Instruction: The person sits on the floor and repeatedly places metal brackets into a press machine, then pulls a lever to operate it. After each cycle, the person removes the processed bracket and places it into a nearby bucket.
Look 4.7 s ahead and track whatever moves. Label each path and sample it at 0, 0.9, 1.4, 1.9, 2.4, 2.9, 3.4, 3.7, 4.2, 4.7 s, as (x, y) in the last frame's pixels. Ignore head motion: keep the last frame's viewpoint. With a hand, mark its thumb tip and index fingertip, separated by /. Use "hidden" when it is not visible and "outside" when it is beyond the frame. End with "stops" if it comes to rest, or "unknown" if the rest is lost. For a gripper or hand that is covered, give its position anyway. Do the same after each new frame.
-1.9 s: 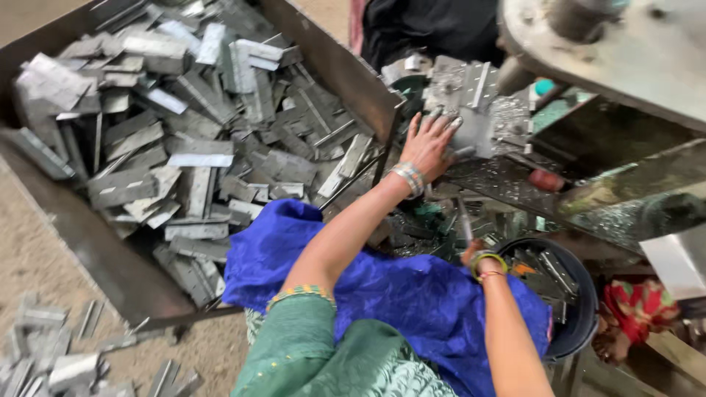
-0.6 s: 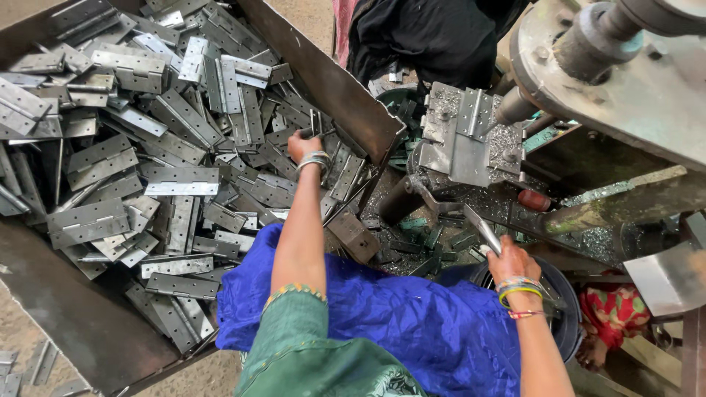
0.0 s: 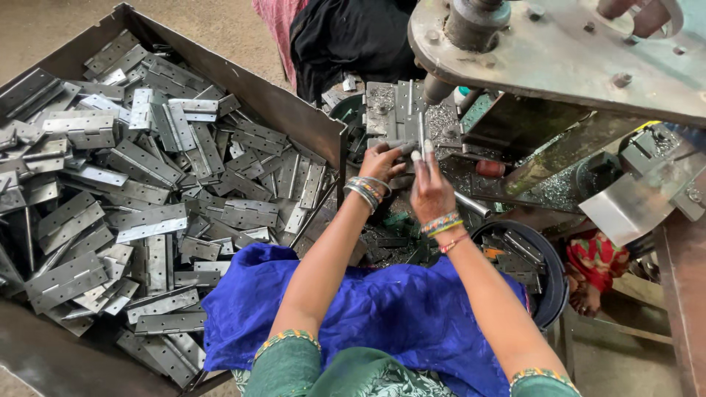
steel press lever handle: (461, 200) (442, 208) (437, 222) (438, 219) (438, 220) (444, 214) (441, 221) (443, 215) (453, 210) (433, 222)
perforated steel hinge: (409, 100) (409, 100) (409, 100) (412, 81) hidden hidden hidden hidden hidden hidden
perforated steel hinge: (417, 135) (416, 137) (418, 134) (418, 121) (419, 122) (419, 128) (418, 126) (419, 116) (416, 106) (420, 97)
left hand: (404, 144)/(403, 144) (425, 162)/(410, 139) (419, 165)/(411, 143) (427, 146)/(413, 129) (427, 146)/(417, 129) (420, 151)/(420, 139) (417, 162)/(414, 146) (420, 149)/(415, 133) (418, 135)/(411, 121) (419, 124)/(416, 107)
right hand: (420, 182)/(418, 155) (459, 228)/(466, 222) (445, 246)/(448, 235) (456, 246)/(462, 237) (453, 246)/(460, 239) (462, 241)/(465, 235) (456, 249)/(462, 239) (457, 243)/(465, 231) (473, 235)/(480, 222) (441, 251)/(445, 245)

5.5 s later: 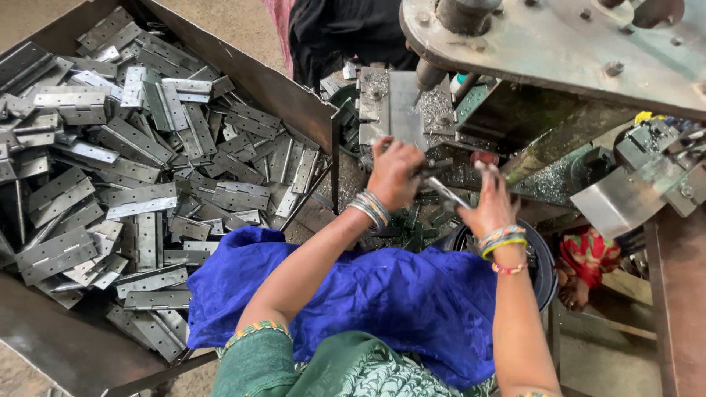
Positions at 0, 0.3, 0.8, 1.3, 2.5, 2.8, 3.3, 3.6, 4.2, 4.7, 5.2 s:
steel press lever handle: (445, 191) (445, 191) (445, 191) (436, 183) (422, 207) (420, 212) (420, 212) (426, 203) (419, 207) (431, 176) (420, 169)
perforated steel hinge: (406, 160) (434, 140) (403, 143) (403, 132) (401, 111) (403, 114) (406, 100) (405, 96) (407, 83) (400, 83) (400, 83)
left hand: (420, 173)/(419, 167) (401, 135)/(399, 133) (383, 145)/(380, 134) (411, 159)/(398, 135) (405, 134)/(397, 117) (404, 140)/(400, 120) (406, 127)/(404, 113) (402, 134)/(400, 114) (411, 119)/(403, 98) (250, 132)/(228, 122) (200, 129)/(183, 125)
right hand: (454, 210)/(484, 166) (453, 152)/(466, 132) (389, 167)/(387, 162) (450, 204)/(459, 192) (435, 232)/(441, 232) (435, 245)/(438, 239) (430, 237)/(433, 234) (442, 234)/(446, 232) (419, 237)/(427, 234) (446, 197)/(464, 193) (433, 187)/(452, 178)

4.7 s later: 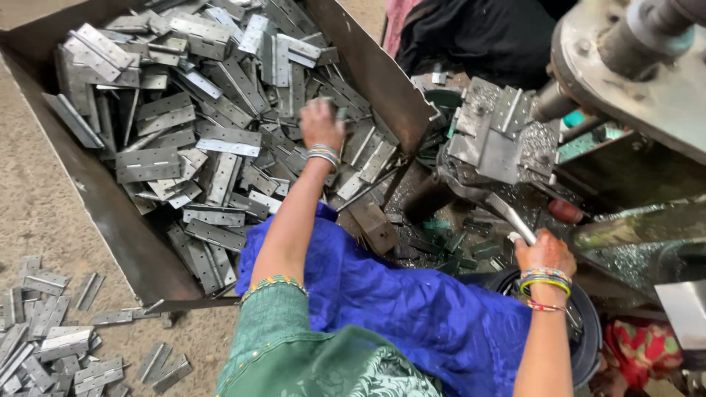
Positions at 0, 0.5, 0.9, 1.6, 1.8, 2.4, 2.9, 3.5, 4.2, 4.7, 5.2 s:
steel press lever handle: (507, 215) (498, 203) (497, 207) (524, 237) (524, 237) (524, 237) (501, 231) (479, 243) (493, 238) stops
perforated steel hinge: (510, 112) (510, 112) (510, 112) (510, 112) (510, 112) (510, 112) (510, 112) (510, 112) (513, 94) hidden hidden
perforated steel hinge: hidden hidden (311, 112) (478, 151) (482, 151) (498, 154) (497, 150) (504, 147) (505, 138) stops
left hand: (342, 112)/(326, 97) (295, 95)/(281, 86) (329, 124)/(325, 114) (437, 167)/(436, 147) (433, 180)/(431, 163) (443, 162)/(428, 130) (488, 183)/(492, 150) (496, 176)/(498, 144) (497, 167)/(498, 138) (500, 166)/(493, 151) (494, 171)/(489, 158)
right hand: (516, 242)/(537, 244) (506, 227)/(529, 225) (498, 237)/(523, 222) (495, 184)/(491, 168) (490, 184)/(486, 164) (480, 192)/(484, 163) (508, 257)/(517, 257) (478, 271)/(483, 274) (502, 277)/(507, 274) (497, 272)/(507, 270) (501, 272)/(510, 264)

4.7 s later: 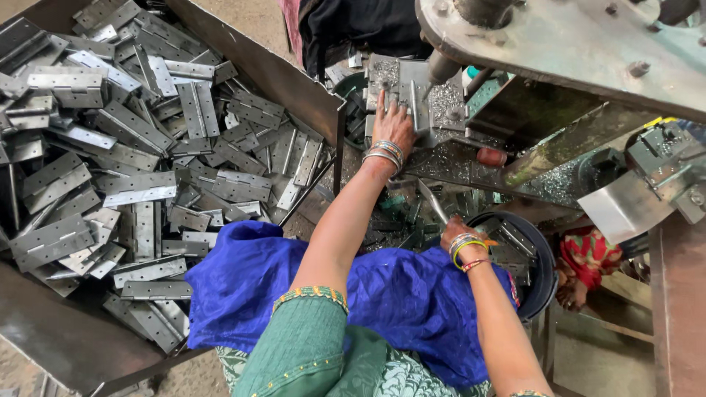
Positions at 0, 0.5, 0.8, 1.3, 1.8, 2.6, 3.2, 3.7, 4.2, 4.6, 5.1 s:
steel press lever handle: (431, 202) (434, 204) (433, 201) (440, 196) (423, 208) (447, 200) (453, 185) (453, 185) (439, 184) (429, 206) (443, 200)
perforated steel hinge: (413, 106) (412, 105) (414, 94) (416, 90) (417, 78) (413, 140) (439, 128) (411, 123) (411, 124) (411, 119) (411, 114)
left hand: (415, 133)/(405, 121) (411, 140)/(403, 129) (420, 135)/(408, 105) (417, 132)/(405, 110) (424, 120)/(408, 95) (410, 172)/(418, 156) (405, 133)/(406, 117) (362, 168)/(356, 157) (412, 157)/(402, 134) (419, 146)/(407, 130) (409, 143)/(408, 127)
right hand: (447, 231)/(455, 226) (449, 230)/(456, 220) (447, 229)/(453, 218) (459, 225)/(463, 216) (428, 236)/(432, 235) (461, 222)/(465, 214) (460, 146)/(463, 134) (411, 152)/(399, 136) (456, 199)/(462, 192) (440, 228)/(445, 230) (459, 227)/(465, 222)

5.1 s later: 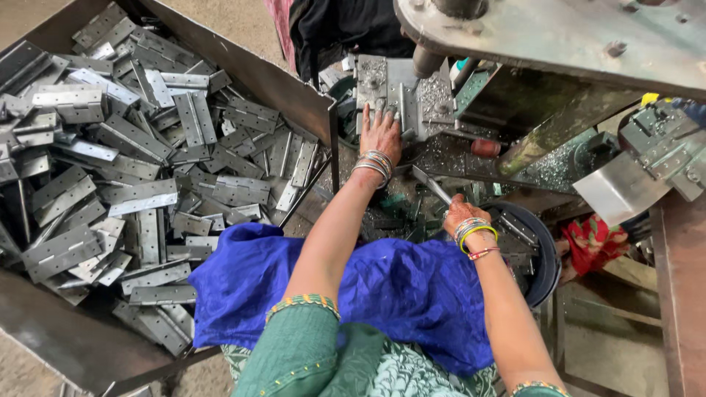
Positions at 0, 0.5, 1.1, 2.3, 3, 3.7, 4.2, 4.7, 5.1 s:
steel press lever handle: (434, 186) (420, 203) (423, 201) (436, 183) (421, 158) (442, 172) stops
perforated steel hinge: (402, 108) (401, 100) (406, 82) (400, 72) stops
perforated steel hinge: (195, 118) (195, 118) (195, 118) (195, 118) (179, 99) (322, 152) (275, 178) (334, 131) (394, 117)
left hand: (398, 134)/(396, 117) (402, 134)/(397, 113) (403, 118)/(402, 98) (327, 133)/(320, 109) (194, 112)/(184, 110) (294, 160)/(302, 156) (215, 138)/(224, 139) (241, 136)/(249, 137) (335, 165)/(333, 150)
right hand: (453, 214)/(459, 208) (427, 229)/(433, 226) (426, 230)/(430, 230) (448, 208)/(463, 204) (432, 174)/(450, 162) (335, 147)/(330, 128) (274, 173)/(262, 161) (346, 140)/(344, 126) (400, 151)/(390, 135)

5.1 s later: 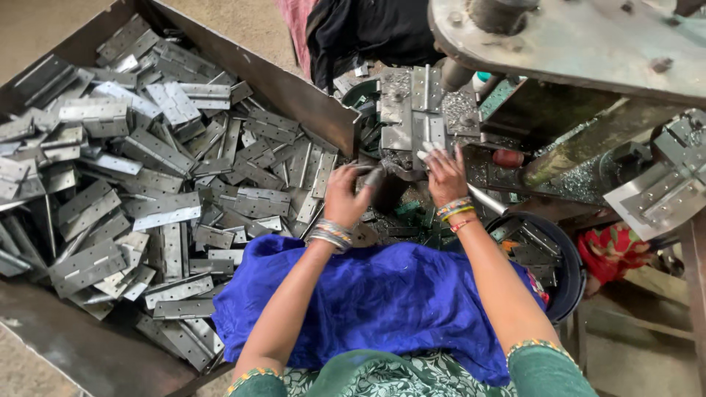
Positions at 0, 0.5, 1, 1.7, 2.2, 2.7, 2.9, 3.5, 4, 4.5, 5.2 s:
steel press lever handle: (481, 196) (468, 189) (452, 210) (450, 214) (456, 209) (457, 208) (448, 215) (449, 215) (462, 200) (461, 210) (480, 188)
perforated steel hinge: (427, 88) (427, 88) (427, 88) (427, 88) (428, 68) hidden hidden hidden hidden hidden hidden
perforated steel hinge: (428, 135) (440, 137) (440, 126) (438, 129) (438, 116) (436, 114) (437, 113) (439, 100) (437, 90) (438, 90) (488, 144)
left hand: (369, 186)/(366, 170) (444, 169)/(432, 142) (436, 158)/(432, 136) (434, 157)/(435, 134) (435, 138)/(428, 129) (434, 138)/(429, 137) (432, 147)/(426, 141) (449, 133)/(436, 106) (449, 125)/(431, 92) (449, 132)/(430, 102) (455, 141)/(452, 135)
right hand: (432, 169)/(423, 153) (485, 204)/(492, 197) (470, 236)/(476, 227) (466, 239)/(472, 228) (474, 241)/(481, 233) (470, 238)/(476, 230) (453, 255)/(459, 247) (456, 240)/(463, 237) (477, 233)/(488, 228) (477, 239)/(481, 235) (494, 172)/(516, 141)

